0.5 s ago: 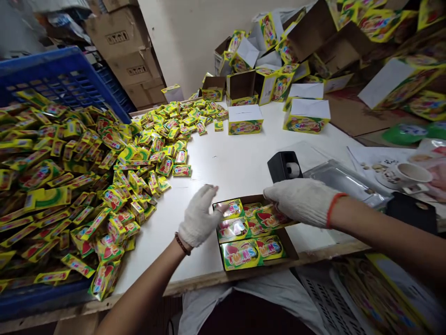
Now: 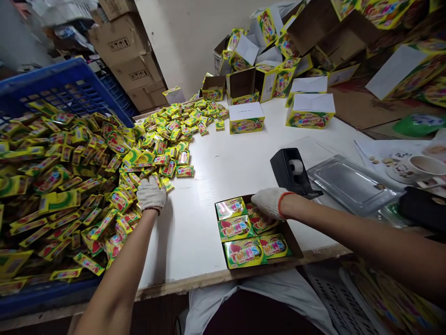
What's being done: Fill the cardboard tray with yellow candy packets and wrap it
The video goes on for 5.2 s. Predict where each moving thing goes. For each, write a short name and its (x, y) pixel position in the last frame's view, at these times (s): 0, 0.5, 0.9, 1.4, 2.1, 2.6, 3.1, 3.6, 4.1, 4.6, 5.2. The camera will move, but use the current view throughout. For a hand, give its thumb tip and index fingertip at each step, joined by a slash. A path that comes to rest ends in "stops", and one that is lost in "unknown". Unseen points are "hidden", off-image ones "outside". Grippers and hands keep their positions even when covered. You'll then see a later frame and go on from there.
yellow candy packet: (153, 179) (177, 184) (230, 188) (249, 199) (250, 208) (255, 205) (257, 206) stops
yellow candy packet: hidden hidden hidden hidden hidden hidden hidden hidden hidden (270, 226) (273, 247)
left hand: (164, 186)/(154, 180) (176, 186)/(173, 189) (225, 196)/(219, 195) (242, 196)/(240, 202) (249, 233)/(241, 210) (250, 229)/(246, 205) (257, 234)/(249, 207) (195, 200)/(185, 188) unknown
right hand: (271, 219)/(260, 209) (260, 226)/(256, 221) (252, 183)/(246, 175) (267, 196)/(257, 194) (258, 204)/(254, 205) (258, 216)/(250, 205) (255, 211)/(251, 208) (258, 228)/(250, 213) (264, 222)/(251, 208) (252, 209)/(261, 216) (282, 244)/(272, 238)

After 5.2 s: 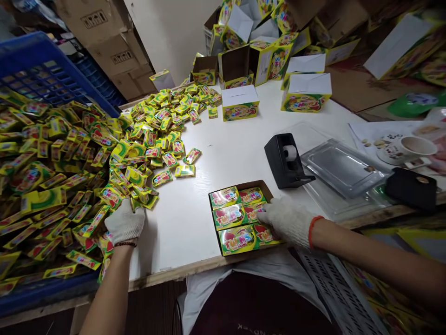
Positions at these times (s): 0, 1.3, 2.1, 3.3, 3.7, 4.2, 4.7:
yellow candy packet: (129, 202) (278, 225) (259, 213) stops
yellow candy packet: hidden (169, 191) (170, 188) (221, 192) (237, 198) (251, 192) (247, 191)
left hand: (139, 205)/(131, 202) (230, 208)/(240, 199) (179, 186)/(161, 182) (215, 203)/(215, 196) (227, 197)/(236, 189) (243, 219)/(236, 197) (238, 220)/(234, 200)
right hand: (274, 230)/(265, 224) (262, 198)/(255, 200) (258, 205)/(252, 204) (256, 209)/(248, 208) (261, 191)/(252, 170) (262, 188)/(258, 183) (261, 188)/(259, 189)

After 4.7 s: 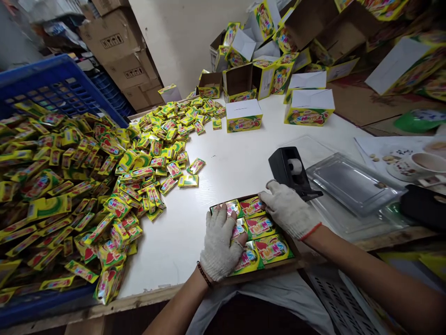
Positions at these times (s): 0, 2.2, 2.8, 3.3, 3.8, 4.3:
yellow candy packet: hidden hidden (147, 208) (210, 208) (255, 229) (256, 230)
left hand: (243, 236)/(238, 214) (174, 198)/(167, 191) (145, 209)/(140, 205) (208, 209)/(199, 197) (180, 200)/(169, 190) unknown

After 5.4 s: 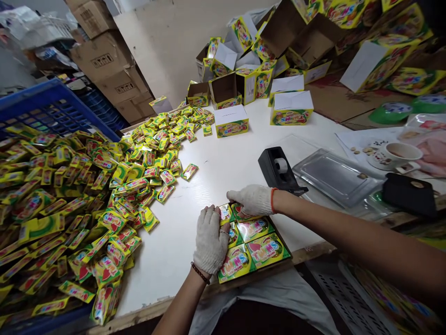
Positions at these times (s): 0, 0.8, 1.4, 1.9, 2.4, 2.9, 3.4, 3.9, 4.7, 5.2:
cardboard tray: (249, 240) (248, 241) (239, 238) (242, 241) (245, 240) (243, 236) (233, 243) stops
yellow candy packet: hidden hidden hidden hidden hidden (149, 214) (249, 232) (250, 230) hidden hidden
yellow candy packet: hidden hidden hidden hidden hidden hidden (135, 268) (142, 259) (237, 250) (245, 232)
yellow candy packet: hidden hidden hidden hidden hidden hidden hidden hidden (116, 249) (129, 241)
left hand: (224, 225)/(222, 210) (222, 224)/(219, 209) (248, 232)/(249, 216) (272, 237)/(262, 215) (224, 220)/(222, 207) (155, 212)/(155, 211) (199, 227)/(204, 219) (154, 257)/(145, 254) (242, 231)/(237, 211) (136, 242)/(141, 238)
right hand: (243, 214)/(232, 203) (224, 198)/(219, 184) (259, 222)/(255, 202) (268, 226)/(258, 212) (262, 235)/(250, 216) (254, 236)/(242, 220) (242, 219)/(248, 229) (253, 237)/(254, 242) (244, 232)/(236, 218) (258, 220)/(256, 221)

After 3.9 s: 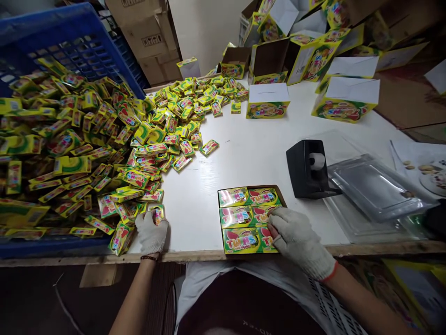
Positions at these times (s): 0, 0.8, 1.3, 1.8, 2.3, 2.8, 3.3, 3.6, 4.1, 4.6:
cardboard tray: (252, 221) (252, 221) (252, 221) (252, 221) (252, 221) (252, 221) (260, 220) (261, 221) (261, 221) (258, 220)
yellow candy packet: (157, 214) (268, 229) (268, 215) (269, 212) (267, 213) (270, 214) (270, 214) (270, 214) (270, 214) hidden
yellow candy packet: hidden (144, 198) (150, 196) (215, 190) (243, 194) (279, 183) (258, 192) (259, 192) (271, 186) (260, 194)
left hand: (167, 215)/(159, 211) (269, 213)/(261, 195) (152, 199)/(157, 197) (215, 190)/(217, 189) (238, 197)/(236, 192) (250, 185)/(245, 168) (236, 193)/(237, 190) (235, 195)/(237, 191) (259, 214)/(260, 216) (286, 265)/(276, 232)
right hand: (268, 223)/(267, 227) (276, 215)/(266, 200) (284, 208)/(279, 208) (285, 216)/(269, 212) (265, 219)/(253, 215) (277, 189)/(260, 173) (252, 202)/(248, 185) (253, 207)/(246, 187) (263, 197)/(255, 184) (252, 198)/(242, 189)

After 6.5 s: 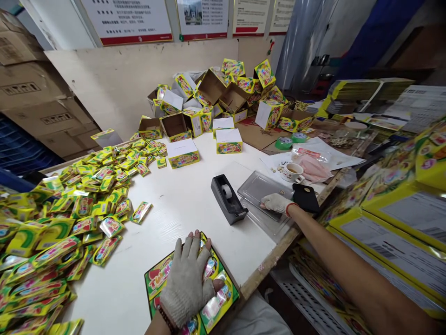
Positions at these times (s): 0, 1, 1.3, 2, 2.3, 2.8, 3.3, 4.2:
clear plastic lid: (263, 194) (220, 187) (186, 296) (196, 287) (192, 290) stops
strip of clear tape: hidden hidden hidden hidden hidden (241, 208) (246, 219) (215, 249)
left hand: (221, 281)/(210, 241) (173, 254)/(172, 231) (154, 264)/(153, 250) (172, 268)/(177, 262) (216, 260)/(211, 240) (229, 278)/(212, 242) stops
right hand: (255, 203)/(260, 206) (233, 187)/(220, 182) (218, 321)/(197, 319) (198, 237)/(196, 235) (215, 264)/(206, 251) (244, 207)/(246, 211) (247, 223)/(252, 229) (219, 260)/(229, 253)

